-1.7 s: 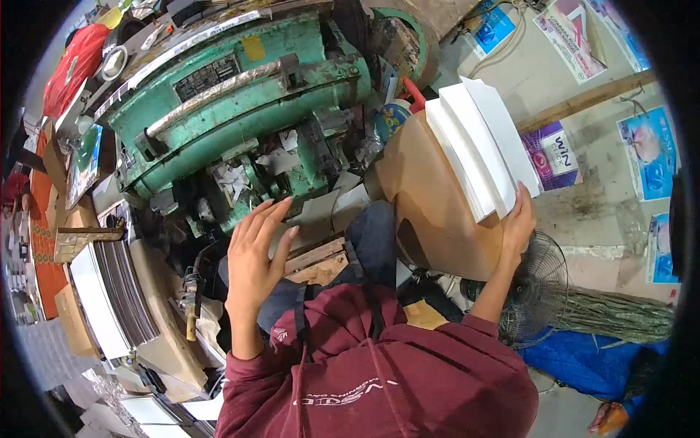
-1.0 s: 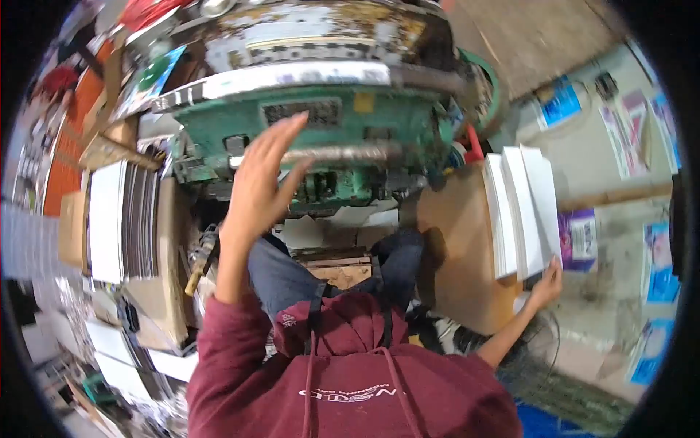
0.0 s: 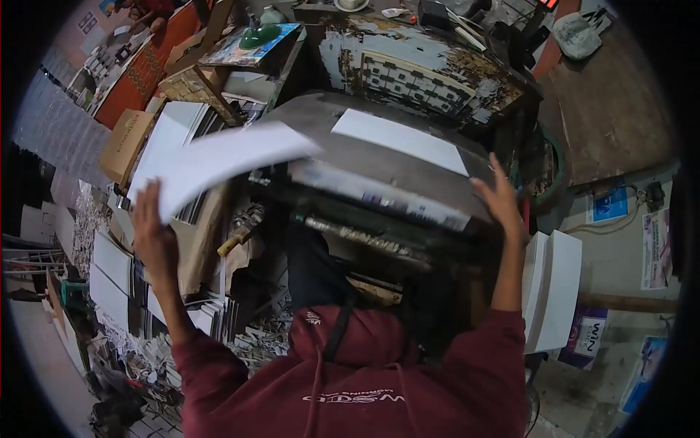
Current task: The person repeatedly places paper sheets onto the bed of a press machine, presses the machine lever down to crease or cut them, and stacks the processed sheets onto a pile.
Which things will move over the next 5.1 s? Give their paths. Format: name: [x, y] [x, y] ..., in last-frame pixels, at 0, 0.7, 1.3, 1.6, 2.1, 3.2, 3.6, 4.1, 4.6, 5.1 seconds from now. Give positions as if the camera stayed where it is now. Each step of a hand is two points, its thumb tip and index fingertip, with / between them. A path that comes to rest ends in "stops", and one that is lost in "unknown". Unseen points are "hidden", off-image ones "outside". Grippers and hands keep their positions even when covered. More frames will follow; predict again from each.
white paper sheet: [224, 157] [170, 152] [172, 159] [172, 159] [172, 159] hidden hidden hidden hidden hidden
white paper sheet: [400, 139] hidden hidden hidden [409, 208] [175, 150] [189, 144] stops
white paper sheet: [561, 290] [565, 288] [568, 288] [573, 289] [459, 184] hidden hidden hidden [416, 198] [225, 144]
white paper sheet: hidden hidden hidden hidden [568, 294] [566, 289] [568, 290] [572, 294] [461, 181] [407, 151]
left hand: [155, 220]/[157, 179] [179, 183]/[156, 179] [336, 151]/[334, 116] [409, 123]/[411, 80] [365, 244]/[361, 195] [172, 192]/[162, 177] [218, 170]/[202, 152] [362, 122]/[364, 83] [377, 225]/[372, 182] [158, 209]/[164, 171]
right hand: [476, 180]/[493, 155] [537, 346]/[551, 341] [552, 344]/[551, 346] [575, 351]/[578, 343] [526, 236]/[521, 231] [543, 339]/[556, 344] [550, 345]/[554, 347] [570, 344]/[571, 343] [536, 233]/[536, 229] [485, 200]/[506, 179]

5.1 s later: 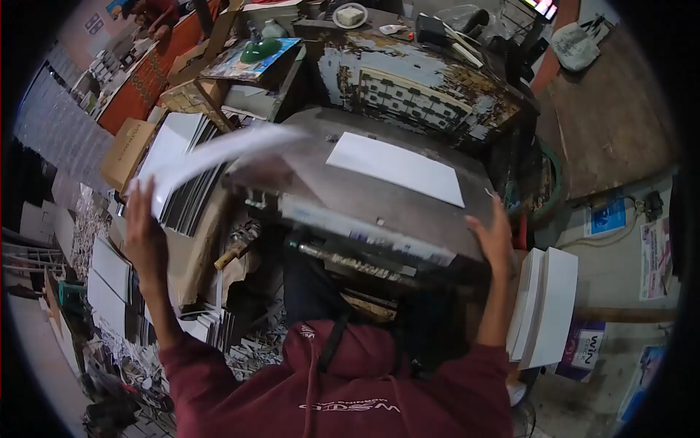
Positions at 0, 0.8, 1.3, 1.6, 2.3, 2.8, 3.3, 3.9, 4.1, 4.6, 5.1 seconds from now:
white paper sheet: [213, 157] [165, 161] [167, 164] [167, 164] [167, 164] hidden hidden hidden hidden hidden hidden
white paper sheet: [396, 166] hidden hidden hidden [383, 258] [162, 151] [165, 163] [165, 169] stops
white paper sheet: [556, 307] [556, 305] [558, 305] [561, 306] [401, 197] hidden hidden hidden hidden [397, 179] [304, 217]
white paper sheet: hidden hidden hidden hidden [553, 308] [553, 308] [555, 305] [559, 305] [559, 306] [535, 230] [387, 176]
left hand: [147, 218]/[153, 181] [166, 198]/[150, 188] [253, 177]/[245, 149] [339, 159]/[351, 124] [334, 290]/[347, 245] [139, 208]/[141, 180] [167, 198]/[158, 185] [303, 186]/[306, 158] [355, 181]/[367, 152] [371, 192]/[357, 160] [219, 250]/[234, 222]
right hand: [473, 216]/[494, 195] [529, 358]/[542, 357] [538, 360]/[542, 359] [551, 361]/[553, 357] [467, 239]/[462, 237] [505, 196]/[514, 177] [529, 349]/[549, 353] [541, 360]/[542, 362] [538, 361]/[540, 360] [567, 294]/[568, 286] [448, 211]/[448, 202]

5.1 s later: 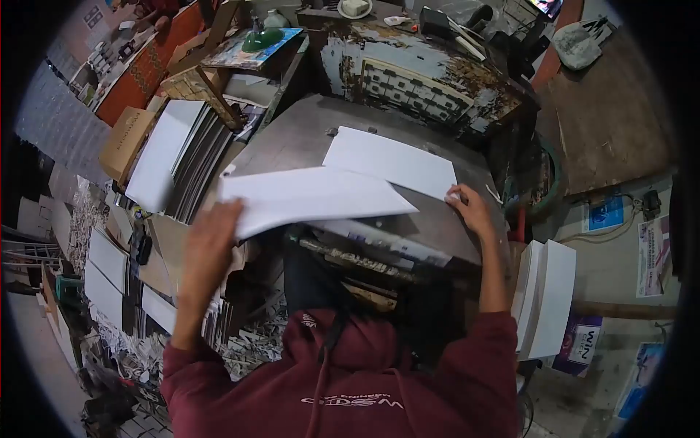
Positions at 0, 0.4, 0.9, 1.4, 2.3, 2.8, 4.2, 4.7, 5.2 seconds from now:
white paper sheet: [312, 197] [146, 116] [164, 148] [166, 151] [166, 151] hidden hidden hidden hidden
white paper sheet: [392, 162] hidden hidden hidden [391, 232] [176, 132] [167, 153] stops
white paper sheet: [555, 299] [555, 299] [554, 294] [557, 297] [425, 191] [400, 134] hidden [396, 174] [323, 192]
white paper sheet: hidden hidden hidden hidden [554, 299] [554, 299] [555, 297] [549, 248] [398, 150]
left hand: [220, 233]/[237, 204] [128, 188]/[128, 155] [156, 198]/[145, 185] [197, 167]/[177, 150] [349, 257]/[345, 203] [129, 199]/[132, 162] [382, 150]/[390, 110] [365, 196]/[355, 162] [236, 218]/[257, 184]
right hand: [449, 199]/[449, 191] [486, 168]/[491, 152] [535, 329]/[553, 338] [538, 347]/[542, 347] [487, 238]/[484, 236] [488, 180]/[495, 160] [535, 352]/[540, 350] [575, 321]/[575, 311] [458, 179]/[469, 160]

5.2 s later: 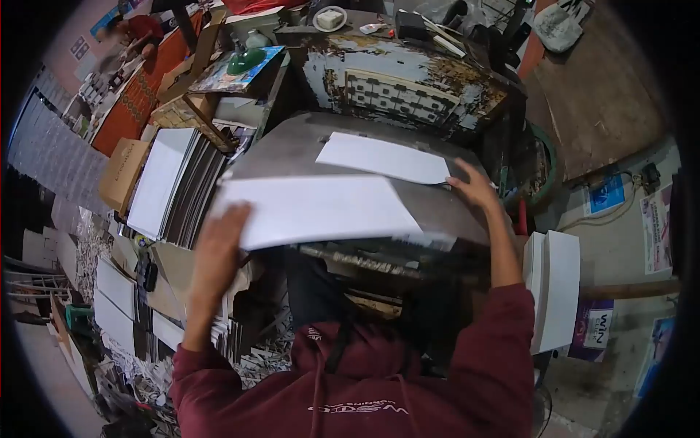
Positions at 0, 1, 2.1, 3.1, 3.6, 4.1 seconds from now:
white paper sheet: [312, 208] [162, 182] [162, 182] hidden hidden hidden
white paper sheet: [385, 158] hidden [386, 184] [165, 177] stops
white paper sheet: [561, 290] [561, 287] [522, 220] hidden hidden hidden
left hand: [230, 240]/[247, 206] [200, 192]/[180, 178] [360, 217]/[344, 177] [160, 222]/[152, 203] [168, 210]/[154, 202] [201, 166]/[178, 153]
right hand: [448, 180]/[459, 159] [547, 340]/[555, 340] [562, 288]/[563, 281] [541, 271]/[563, 271] [541, 348]/[552, 347] [547, 344]/[552, 344]

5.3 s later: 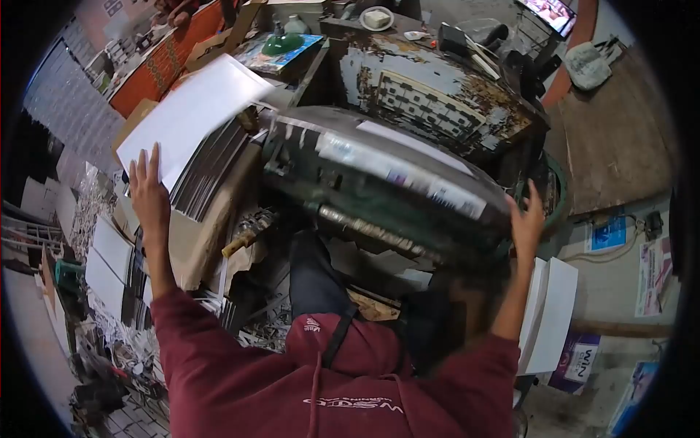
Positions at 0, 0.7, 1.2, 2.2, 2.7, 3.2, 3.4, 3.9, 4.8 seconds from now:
white paper sheet: [191, 118] [183, 142] [186, 142] [186, 142] hidden hidden hidden hidden hidden
white paper sheet: [416, 147] hidden hidden [392, 235] [185, 120] [185, 139] stops
white paper sheet: [553, 315] [555, 313] [556, 315] [404, 182] hidden hidden hidden hidden [381, 242]
white paper sheet: hidden hidden hidden [555, 314] [555, 314] [553, 313] [555, 314] [558, 315] [404, 181]
left hand: [150, 181]/[156, 144] [180, 176]/[159, 172] [282, 142]/[271, 110] [303, 257]/[323, 230] [151, 180]/[154, 151] [164, 188]/[164, 168] [186, 175]/[173, 161] [317, 136]/[316, 106] [294, 253]/[324, 234]
right hand: [510, 197]/[530, 180] [526, 366]/[538, 362] [537, 364]/[539, 364] [454, 229]/[452, 221] [523, 230]/[533, 213] [527, 363]/[542, 368] [526, 368]/[537, 368] [536, 368]/[538, 366] [459, 220]/[457, 216]

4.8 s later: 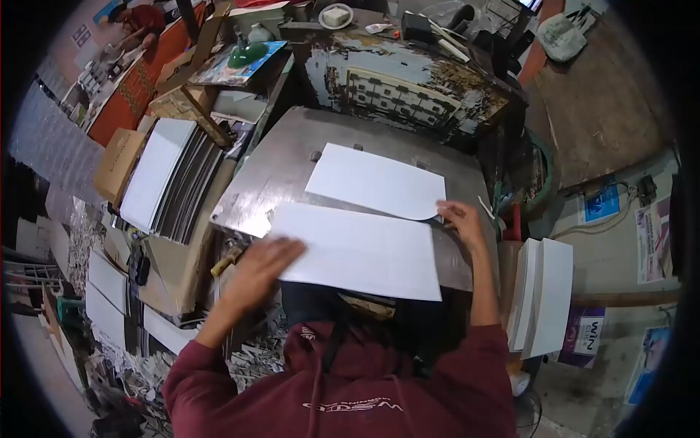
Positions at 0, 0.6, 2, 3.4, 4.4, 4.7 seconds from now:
white paper sheet: [355, 250] [147, 172] [157, 173] hidden hidden hidden
white paper sheet: [377, 181] hidden [397, 143] [156, 168] [154, 174] [154, 174]
white paper sheet: [553, 298] [553, 298] [576, 265] hidden hidden [392, 159]
white paper sheet: hidden hidden [552, 298] [554, 295] [564, 290] [545, 214]
left hand: [274, 269]/[301, 247] [144, 216]/[142, 193] [341, 121]/[331, 84] [158, 206]/[142, 196] [342, 130]/[344, 93] [367, 173]/[352, 148]
right hand: [441, 212]/[440, 207] [542, 278]/[560, 272] [587, 317]/[589, 310] [529, 346]/[543, 343] [570, 346]/[575, 341] [587, 279]/[585, 271]

